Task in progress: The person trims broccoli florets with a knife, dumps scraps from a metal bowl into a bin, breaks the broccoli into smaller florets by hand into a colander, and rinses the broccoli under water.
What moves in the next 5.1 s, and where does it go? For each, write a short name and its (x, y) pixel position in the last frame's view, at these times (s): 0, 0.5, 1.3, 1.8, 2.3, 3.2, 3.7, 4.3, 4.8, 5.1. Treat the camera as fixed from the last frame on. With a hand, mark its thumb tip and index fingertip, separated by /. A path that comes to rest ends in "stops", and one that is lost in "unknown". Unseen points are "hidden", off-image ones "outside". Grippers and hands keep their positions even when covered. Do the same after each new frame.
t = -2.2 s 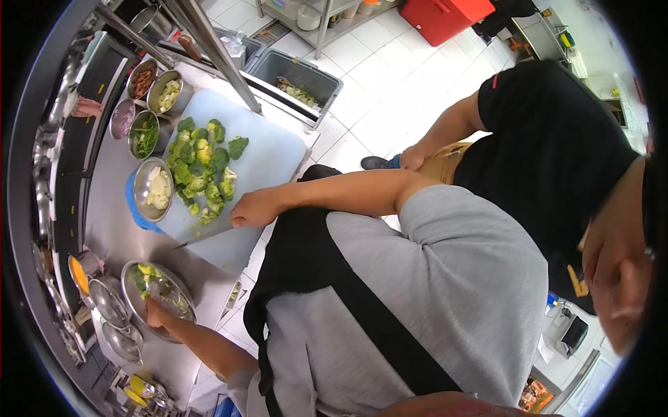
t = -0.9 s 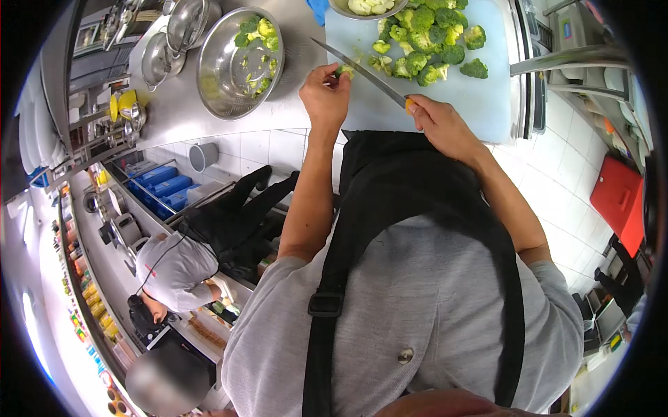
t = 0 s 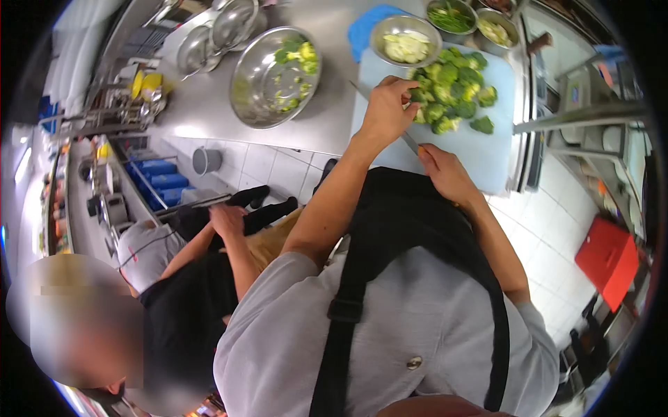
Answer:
chef's knife with orange handle: (407, 139) (399, 125) (400, 124) (400, 126) (401, 131) (399, 119) (387, 126) (404, 122) (426, 128) (428, 148)
large pale green broccoli floret: (307, 50) (307, 50) (321, 106) (374, 116) (373, 116) (370, 118) (372, 121) (351, 117) (377, 126) (377, 91)
cut piece of broccoli floret: hidden hidden hidden hidden hidden hidden hidden (380, 124) (385, 123) (388, 86)
left hand: (404, 97)/(403, 82) (299, 53)/(297, 59) (314, 109)/(315, 87) (368, 116)/(364, 110) (369, 116)/(363, 117) (369, 120)/(363, 111) (375, 129)/(367, 125) (355, 122)/(348, 116) (378, 122)/(374, 115) (387, 94)/(378, 83)
right hand: (422, 152)/(422, 156) (429, 152)/(427, 160) (430, 150)/(429, 159) (427, 153)/(426, 156) (427, 159)/(423, 158) (421, 144)/(420, 147) (414, 152)/(413, 154) (428, 153)/(427, 154) (452, 168)/(448, 168) (457, 179)/(453, 178)

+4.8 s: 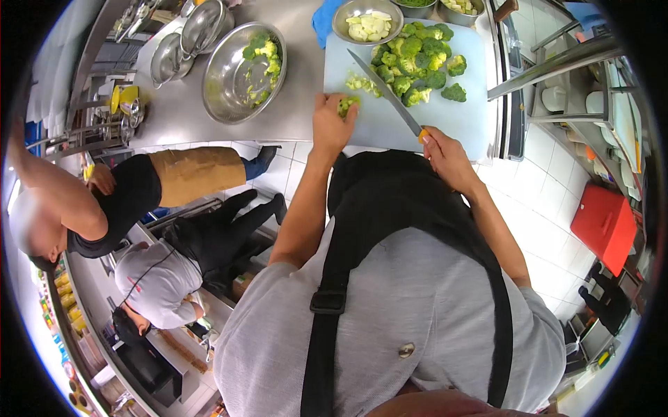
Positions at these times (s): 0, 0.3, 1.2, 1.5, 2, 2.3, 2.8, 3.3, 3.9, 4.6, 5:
chef's knife with orange handle: (395, 101) (399, 121) (375, 100) (365, 102) (370, 102) (370, 105) (374, 113) (374, 115) (376, 117) (373, 114) (369, 112)
large pale green broccoli floret: (345, 105) (339, 69) hidden hidden hidden hidden hidden hidden hidden hidden hidden
cut piece of broccoli floret: (353, 101) (348, 62) hidden hidden hidden hidden hidden hidden hidden hidden hidden
small broccoli floret: hidden hidden hidden (267, 63) (337, 102) (335, 98) (336, 101) (337, 98) (337, 87) hidden hidden
left hand: (346, 102)/(342, 96) (350, 71)/(339, 62) (263, 63)/(254, 59) (272, 69)/(265, 65) (336, 107)/(338, 95) (339, 103)/(331, 96) (335, 100)/(325, 93) (335, 98)/(325, 96) (327, 93)/(322, 84) (261, 53)/(258, 53) (274, 56)/(258, 63)
right hand: (426, 137)/(422, 139) (432, 148)/(429, 148) (410, 128)/(408, 134) (400, 126)/(397, 130) (404, 128)/(402, 130) (404, 130)/(402, 130) (408, 139)/(406, 135) (405, 138)/(404, 136) (411, 140)/(412, 149) (408, 140)/(408, 147) (404, 136)/(406, 144)

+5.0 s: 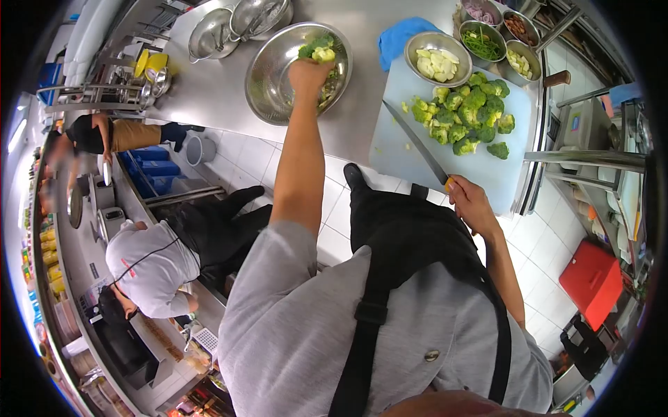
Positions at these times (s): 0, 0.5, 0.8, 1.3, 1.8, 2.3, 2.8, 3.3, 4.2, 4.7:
chef's knife with orange handle: (424, 151) (421, 148) (424, 154) (420, 151) (424, 159) (414, 146) (421, 146) (422, 155) (429, 167) (426, 163)
small broccoli floret: (324, 54) (384, 134) (389, 133) (391, 128) (434, 110) hidden hidden hidden hidden hidden
dark broccoli floret with pale stem: hidden hidden hidden hidden hidden (331, 58) (392, 141) (391, 141) (383, 141) (382, 143)
left hand: (335, 65)/(315, 67) (383, 140)/(378, 124) (389, 134)/(380, 125) (390, 130)/(384, 118) (430, 108)/(425, 96) (339, 66)/(320, 70) (387, 150)/(386, 135) (393, 151)/(387, 132) (389, 150)/(381, 134) (384, 148)/(383, 133)
right hand: (452, 183)/(450, 190) (449, 179)/(446, 182) (451, 182)/(447, 184) (443, 175)/(442, 181) (445, 179)/(441, 183) (445, 178)/(440, 187) (449, 178)/(445, 179) (448, 186)/(444, 180) (457, 206)/(455, 191) (452, 195)/(449, 189)

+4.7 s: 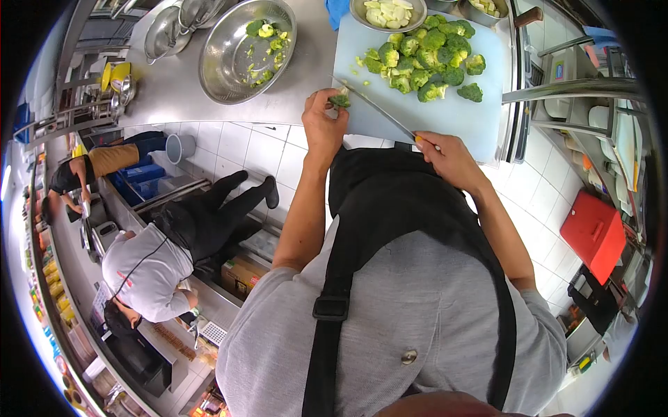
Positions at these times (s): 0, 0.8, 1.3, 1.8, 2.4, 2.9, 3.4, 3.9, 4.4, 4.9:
chef's knife with orange handle: (387, 115) (400, 119) (399, 124) (389, 117) (387, 108) (395, 122) (400, 124) (397, 120) (394, 113) (403, 115)
dark broccoli floret with pale stem: (338, 101) (354, 99) (353, 98) (355, 99) (342, 101) (328, 87) (331, 92) (328, 92) (352, 107) (373, 85)
left hand: (342, 107)/(337, 91) (354, 106)/(346, 97) (352, 104)/(345, 100) (352, 104)/(346, 100) (333, 99)/(331, 87) (327, 94)/(320, 87) (324, 95)/(320, 93) (322, 97)/(317, 91) (347, 109)/(343, 98) (370, 90)/(372, 76)
right hand: (422, 145)/(419, 140) (438, 159)/(433, 147) (440, 161)/(434, 151) (429, 148)/(424, 140) (422, 140)/(417, 132) (442, 164)/(434, 145) (439, 163)/(433, 142) (441, 163)/(434, 145) (434, 153)/(429, 136) (436, 155)/(431, 138)

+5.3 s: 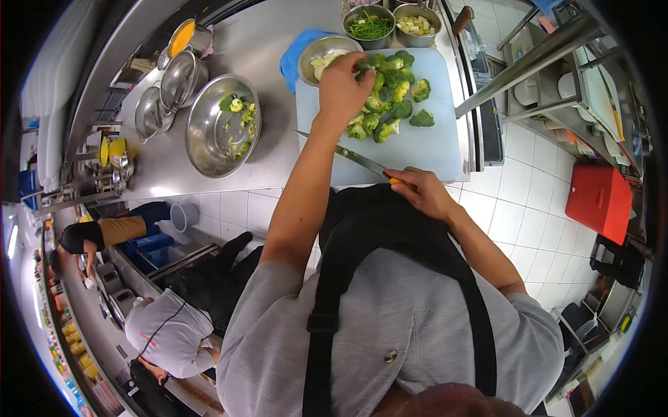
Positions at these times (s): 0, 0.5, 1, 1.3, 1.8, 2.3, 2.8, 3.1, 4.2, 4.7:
chef's knife with orange handle: (358, 158) (343, 155) (343, 143) (342, 146) (339, 155) (345, 158) (347, 158) (349, 155) (346, 141) (342, 153)
dark broccoli floret with pale stem: (365, 66) (348, 72) hidden hidden hidden hidden hidden hidden (308, 141) (306, 145)
small broccoli floret: (236, 105) (236, 105) (237, 106) (308, 146) (311, 146) (315, 112) hidden hidden hidden hidden
left hand: (369, 71)/(362, 56) (214, 104)/(213, 103) (245, 111)/(238, 106) (313, 155)/(304, 148) (315, 153)/(303, 148) (320, 121)/(310, 108) (345, 85)/(340, 71) (333, 73)/(327, 66) (297, 142)/(301, 138) (296, 149)/(301, 147)
right hand: (395, 187)/(388, 172) (378, 169)/(375, 170) (377, 166)/(379, 166) (376, 167)/(377, 166) (370, 173)/(370, 173) (373, 171)/(375, 177) (375, 174)/(374, 175) (378, 169)/(379, 180) (380, 161)/(379, 172) (381, 176)/(374, 167)

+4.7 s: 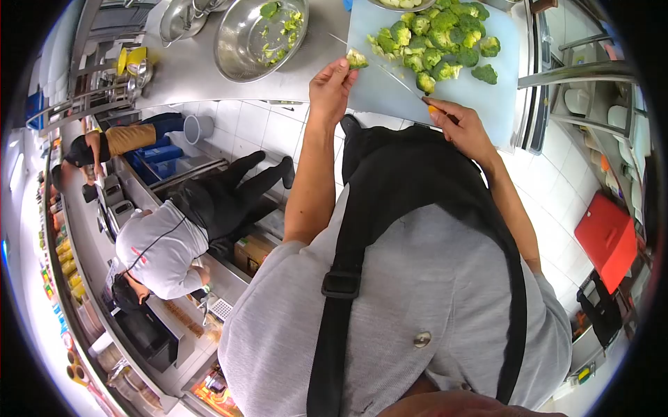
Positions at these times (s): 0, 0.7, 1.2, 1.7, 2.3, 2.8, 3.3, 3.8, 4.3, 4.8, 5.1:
chef's knife with orange handle: (395, 78) (403, 88) (405, 82) (403, 92) (397, 89) (382, 76) (396, 66) (394, 63) (397, 71) (394, 86) (395, 86)
dark broccoli floret with pale stem: (356, 60) (350, 62) (377, 82) (358, 69) (390, 48) hidden hidden hidden hidden hidden hidden
dark green broccoli floret: (269, 9) (269, 9) (269, 9) (269, 9) (269, 9) (269, 9) (269, 9) (266, 8) (364, 75) stops
left hand: (343, 62)/(349, 62) (333, 56)/(342, 59) (359, 74)/(369, 75) (340, 65)/(348, 67) (377, 51)/(378, 44) (468, 92)/(474, 78) (251, 24)/(251, 26) (279, 8)/(269, 2) (356, 80)/(359, 71) (356, 80)/(361, 73) (356, 83)/(359, 76)
right hand: (432, 114)/(426, 104) (446, 130)/(439, 113) (437, 117)/(432, 104) (443, 130)/(436, 114) (430, 121)/(425, 107) (430, 124)/(426, 109) (431, 102)/(430, 97) (426, 103)/(426, 97) (429, 104)/(428, 104) (426, 113)/(424, 113) (428, 116)/(425, 112)

